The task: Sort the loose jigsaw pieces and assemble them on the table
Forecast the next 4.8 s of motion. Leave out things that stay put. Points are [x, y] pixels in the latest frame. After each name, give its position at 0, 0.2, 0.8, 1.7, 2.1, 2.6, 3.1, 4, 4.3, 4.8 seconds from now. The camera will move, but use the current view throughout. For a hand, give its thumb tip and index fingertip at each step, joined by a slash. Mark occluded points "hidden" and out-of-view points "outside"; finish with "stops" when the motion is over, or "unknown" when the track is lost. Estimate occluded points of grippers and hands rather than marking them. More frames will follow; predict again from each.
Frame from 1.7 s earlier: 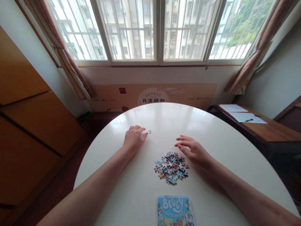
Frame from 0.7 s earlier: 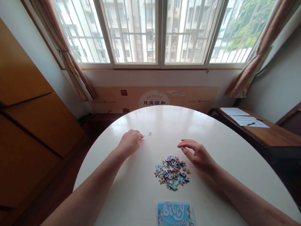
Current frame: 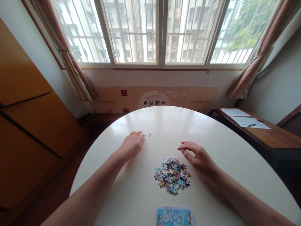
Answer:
sky blue jigsaw piece: hidden hidden hidden hidden hidden hidden hidden hidden [159, 168] [152, 159]

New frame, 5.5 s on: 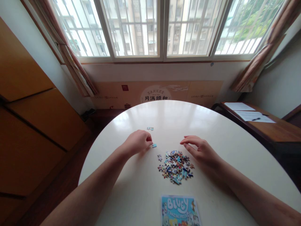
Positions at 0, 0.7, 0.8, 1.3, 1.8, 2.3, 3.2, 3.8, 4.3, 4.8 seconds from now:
sky blue jigsaw piece: [154, 146] [156, 140] [156, 140] [148, 138] [142, 129] [144, 128] stops
left hand: [151, 143]/[150, 145] [153, 137]/[151, 139] [150, 134]/[149, 137] [144, 138]/[147, 139] [139, 129]/[142, 129] [141, 129]/[143, 128] [141, 129]/[143, 129] [141, 129]/[143, 129] [141, 129]/[143, 129] [162, 153]/[159, 152]

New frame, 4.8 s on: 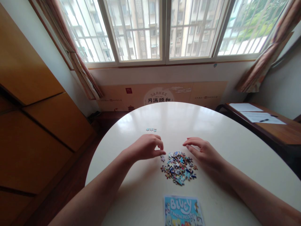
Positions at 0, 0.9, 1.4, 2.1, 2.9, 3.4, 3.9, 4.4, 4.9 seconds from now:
purple and white jigsaw piece: [163, 158] [162, 140] [162, 138] [159, 132] [158, 130] stops
blue patterned jigsaw piece: hidden hidden hidden hidden hidden hidden [188, 180] [188, 181] [195, 152]
left hand: [165, 154]/[162, 153] [158, 141]/[163, 140] [158, 143]/[162, 144] [159, 140]/[160, 137] [159, 137]/[159, 132] [160, 137]/[158, 131] [161, 138]/[160, 131] [167, 141]/[166, 139] [168, 151]/[173, 149]
right hand: [188, 147]/[183, 147] [188, 150]/[183, 149] [182, 184]/[175, 183] [186, 181]/[177, 181] [190, 179]/[186, 184] [193, 187]/[185, 186] [190, 183]/[186, 186] [190, 184]/[190, 188] [195, 150]/[190, 152]

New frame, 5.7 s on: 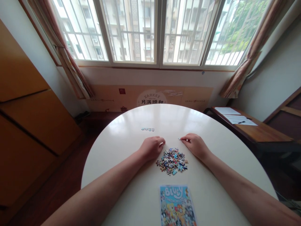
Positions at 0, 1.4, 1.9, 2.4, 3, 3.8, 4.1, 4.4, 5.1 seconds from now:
blue patterned jigsaw piece: [180, 139] [156, 129] stops
left hand: [163, 145]/[164, 145] [164, 148]/[159, 151] [157, 141]/[154, 137] [157, 138]/[152, 131] [157, 138]/[152, 132] [157, 138]/[153, 132] [157, 138]/[153, 132] [157, 138]/[153, 133] [155, 140]/[151, 137]
right hand: [183, 140]/[180, 140] [162, 132]/[157, 130] [161, 132]/[157, 131] [161, 133]/[156, 131] [160, 132]/[156, 130] [160, 132]/[156, 131] [160, 132]/[156, 132] [160, 132]/[156, 131] [156, 129]/[152, 128]

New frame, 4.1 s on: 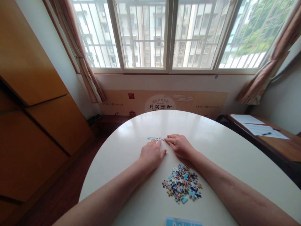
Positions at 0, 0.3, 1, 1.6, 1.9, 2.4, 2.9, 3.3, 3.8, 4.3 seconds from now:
left hand: [165, 150]/[160, 142] [165, 150]/[160, 143] [163, 153]/[159, 148] [163, 152]/[156, 146] [163, 152]/[156, 147] [164, 152]/[157, 146] [164, 152]/[157, 145] [164, 152]/[157, 145] [164, 152]/[157, 146] [163, 153]/[158, 147]
right hand: [168, 142]/[163, 142] [168, 142]/[164, 141] [164, 139]/[160, 137] [163, 141]/[159, 139] [163, 141]/[158, 138] [162, 141]/[157, 139] [162, 142]/[157, 139] [163, 142]/[158, 139] [163, 141]/[158, 138] [164, 141]/[160, 141]

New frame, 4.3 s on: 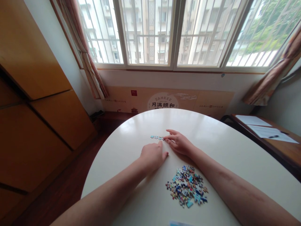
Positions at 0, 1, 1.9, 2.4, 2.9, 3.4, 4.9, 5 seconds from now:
left hand: [167, 152]/[161, 147] [167, 153]/[162, 146] [167, 153]/[162, 150] [167, 152]/[162, 149] [167, 153]/[162, 148] [167, 153]/[163, 148] [172, 163]/[176, 165] [173, 163]/[176, 165]
right hand: [167, 140]/[163, 140] [171, 140]/[167, 140] [171, 140]/[167, 141] [171, 140]/[167, 141] [172, 140]/[167, 140] [174, 135]/[170, 134] [187, 168]/[180, 164] [187, 168]/[180, 166]

